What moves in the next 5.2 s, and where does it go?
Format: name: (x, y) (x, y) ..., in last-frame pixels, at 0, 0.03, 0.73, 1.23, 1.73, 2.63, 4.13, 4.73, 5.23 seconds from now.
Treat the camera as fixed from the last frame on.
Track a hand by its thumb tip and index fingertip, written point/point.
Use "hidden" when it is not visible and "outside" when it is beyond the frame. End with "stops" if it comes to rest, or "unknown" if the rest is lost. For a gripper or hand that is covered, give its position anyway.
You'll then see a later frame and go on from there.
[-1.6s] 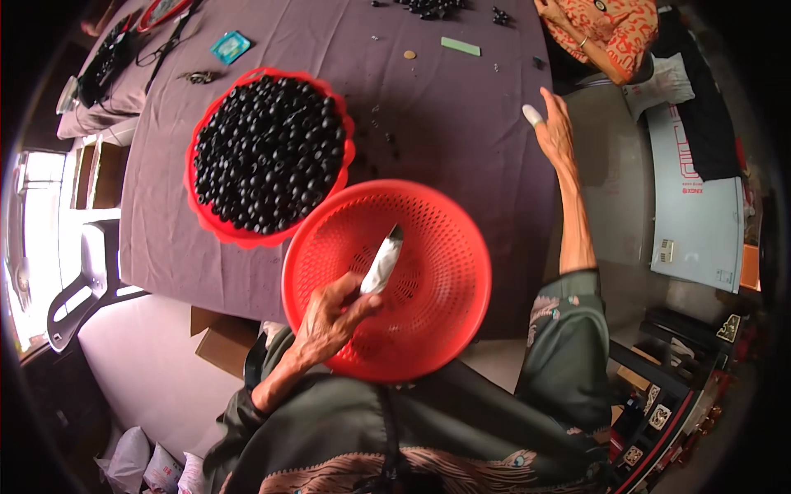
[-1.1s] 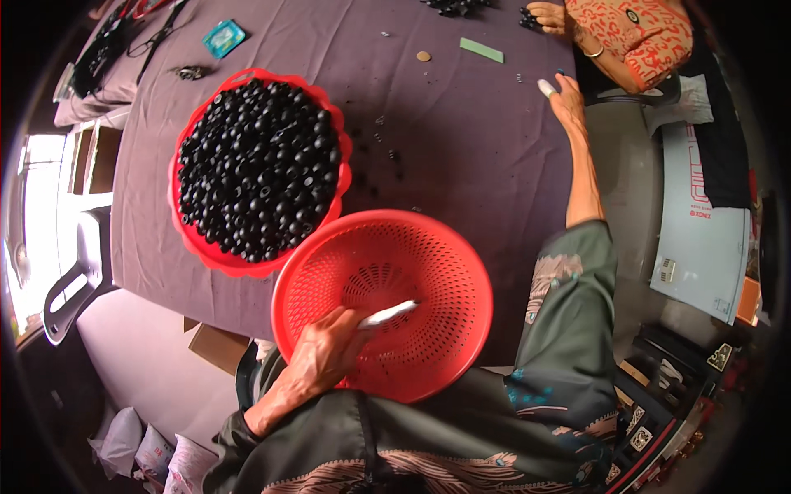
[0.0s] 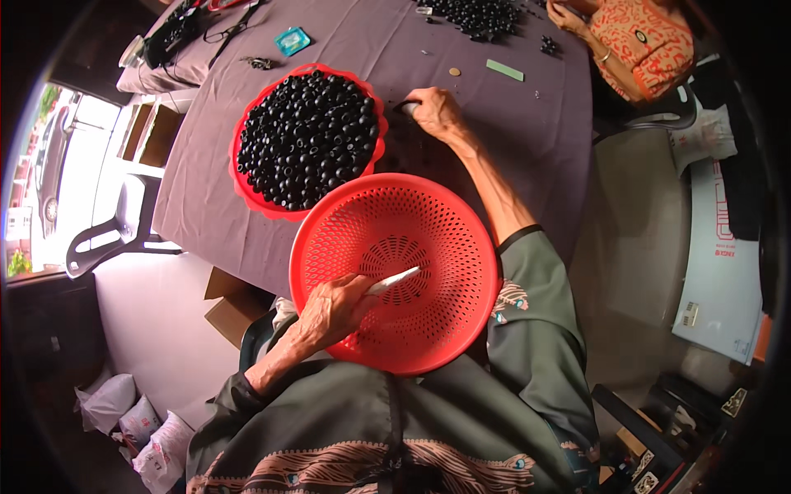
small knife with white wrapped handle: (391, 282) (394, 282) (418, 290) (358, 223) (391, 266) (422, 272) (375, 221) (383, 221) (386, 221)
black plastic bead: hidden hidden hidden hidden hidden hidden (339, 215) (346, 222) (355, 221)
left hand: (375, 298)/(374, 286) (376, 298)/(375, 286) (392, 305)/(388, 292) (341, 267)/(343, 259) (385, 302)/(396, 291) (308, 161)/(306, 151) (326, 215)/(348, 195) (333, 222)/(351, 202) (340, 218)/(358, 200)
right hand: (405, 104)/(405, 100) (409, 103)/(409, 100) (386, 67)/(388, 73) (482, 246)/(456, 241) (391, 268)/(387, 238) (419, 255)/(411, 258) (357, 227)/(372, 229) (335, 249)/(365, 201) (341, 244)/(369, 200)

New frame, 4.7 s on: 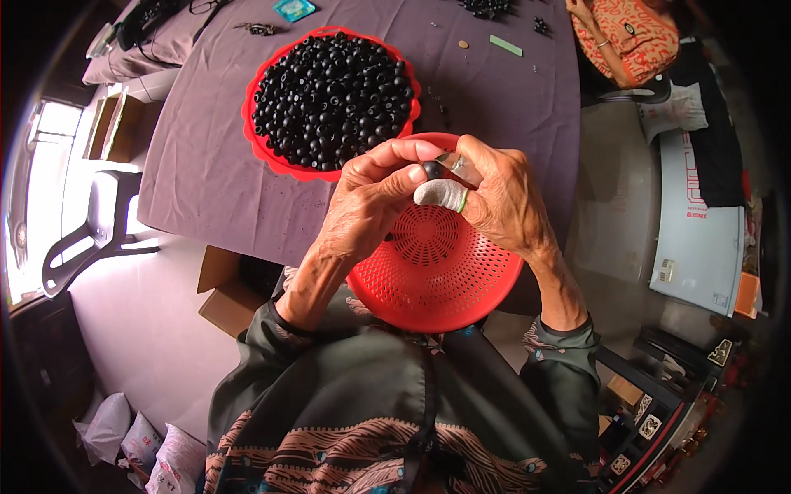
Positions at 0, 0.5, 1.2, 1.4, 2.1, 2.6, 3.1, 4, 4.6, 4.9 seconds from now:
small knife with white wrapped handle: (465, 169) (462, 170) (453, 177) (452, 180) (458, 177) (454, 179) (455, 182) (453, 176) (452, 183) (466, 180)
left hand: (418, 169)/(433, 151) (419, 167)/(434, 150) (414, 171)/(429, 158) stops
right hand: (419, 197)/(438, 152) (419, 194)/(438, 151) (412, 197)/(456, 174) (415, 198)/(457, 181) (412, 205)/(466, 178) (412, 205)/(459, 180) (416, 202)/(460, 183) (410, 204)/(460, 178) (415, 199)/(456, 182) (423, 204)/(463, 179)

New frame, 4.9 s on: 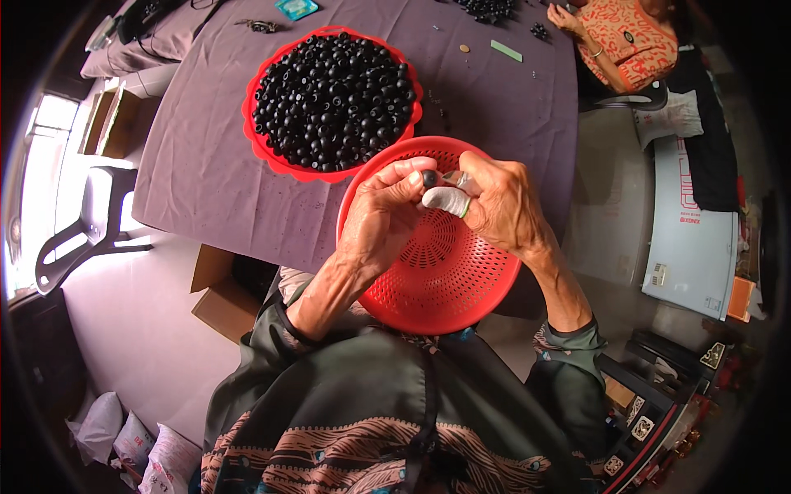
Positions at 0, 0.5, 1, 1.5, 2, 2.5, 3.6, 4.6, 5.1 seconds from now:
small knife with white wrapped handle: (467, 184) (454, 180) (460, 188) (440, 216) (443, 220) (457, 194) (446, 196) (445, 207) (448, 222)
black plastic bead: (429, 179) (426, 178) (423, 177) (427, 189) (431, 200) (429, 191) (430, 194) (430, 200) hidden
right hand: (425, 206)/(464, 183) (411, 206)/(458, 180) (420, 205)/(456, 186) (440, 209)/(436, 189) (432, 210)/(435, 195) (422, 213)/(458, 201) (418, 213)/(453, 204) (409, 225)/(450, 209) (415, 237)/(456, 226)

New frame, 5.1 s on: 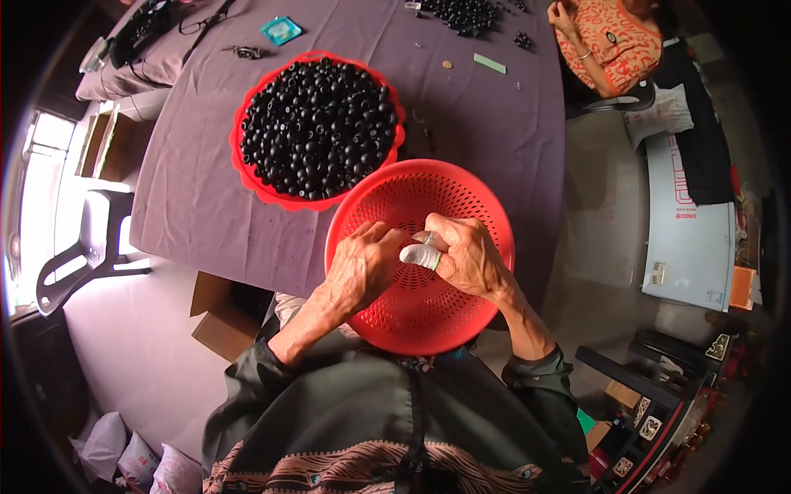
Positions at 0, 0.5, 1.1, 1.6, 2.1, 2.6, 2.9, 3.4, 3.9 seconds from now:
small knife with white wrapped handle: (435, 241) (481, 214) (499, 190) (500, 185) (484, 188) (426, 182) (423, 182) (424, 183) (421, 191)
black plastic bead: hidden hidden hidden hidden (346, 123) (395, 180) (398, 185) (399, 186) (400, 191)
left hand: (390, 254)/(400, 244) (383, 247)/(391, 241) (314, 138)/(310, 128) (320, 116)/(318, 107) (328, 119)/(339, 112) (374, 176)/(388, 160) (382, 178)/(401, 169) (382, 179)/(398, 169) (386, 186)/(394, 177)
right hand: (403, 258)/(443, 244) (454, 217)/(475, 210) (476, 188)/(494, 192) (478, 183)/(492, 183) (460, 187)/(473, 181) (380, 211)/(422, 184) (381, 211)/(421, 181) (386, 212)/(422, 182) (386, 213)/(412, 180)

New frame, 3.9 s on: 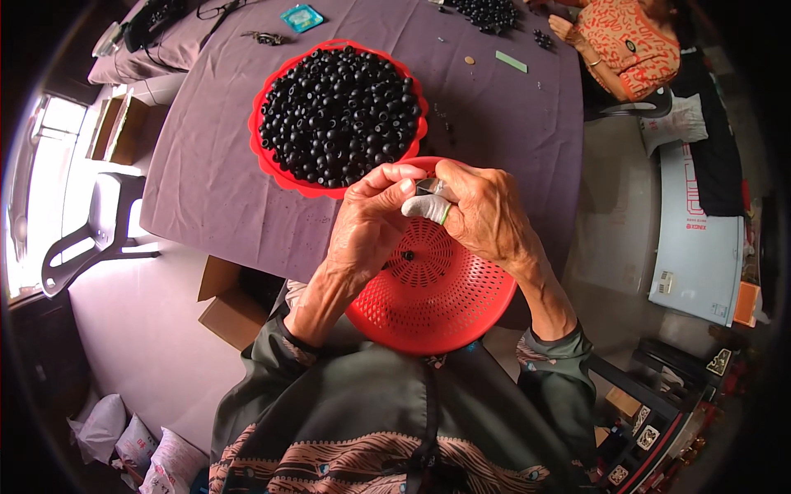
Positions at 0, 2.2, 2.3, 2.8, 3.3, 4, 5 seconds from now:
small knife with white wrapped handle: (441, 189) (449, 184) (448, 184) (449, 189) (443, 187) (438, 224) (436, 231)
black plastic bead: (421, 188) (425, 185) (425, 185) (427, 186) (423, 187) hidden (408, 256)
left hand: (408, 182)/(416, 173) (407, 178)/(419, 170) (408, 179)/(418, 170) (408, 180)/(420, 172) (403, 181)/(414, 172) (422, 201)/(420, 197) (342, 145)/(330, 130)
right hand: (406, 209)/(433, 177) (419, 198)/(435, 175) (415, 201)/(434, 175) (404, 215)/(443, 182) (404, 207)/(434, 180) (444, 214)/(438, 199) (414, 242)/(431, 228)

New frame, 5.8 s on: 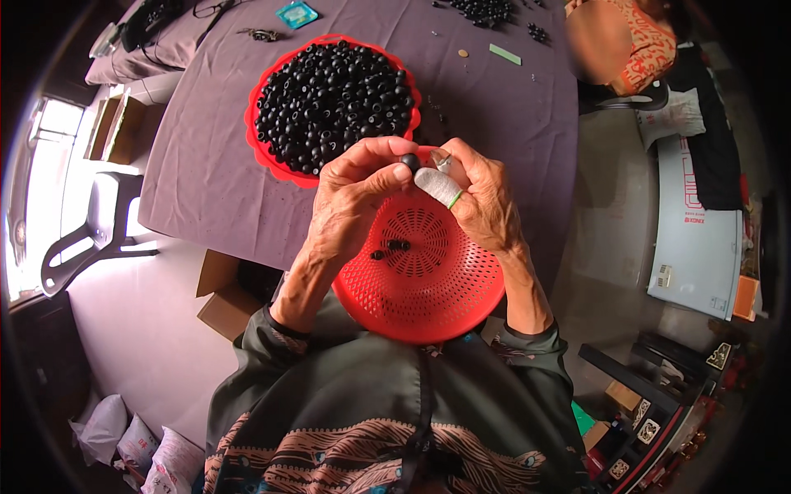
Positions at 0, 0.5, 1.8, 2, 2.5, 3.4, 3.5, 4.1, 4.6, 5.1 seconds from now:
small knife with white wrapped handle: (450, 167) (456, 177) (443, 187) (441, 198) (452, 180) (442, 188) (442, 188) (446, 183) (442, 185) (449, 183)
black plastic bead: (409, 163) (423, 175) (422, 185) (429, 186) (425, 184) stops
left hand: (403, 164)/(408, 146) (413, 175)/(426, 155) (410, 179)/(420, 172) (415, 181)/(425, 174) (411, 176)/(426, 169) (407, 181)/(419, 173) stops
right hand: (420, 174)/(436, 167) (415, 200)/(434, 164) (409, 205)/(451, 188) (410, 208)/(449, 191) (413, 213)/(455, 178) (407, 211)/(449, 186) (407, 211)/(450, 187) (406, 209)/(445, 182) stops

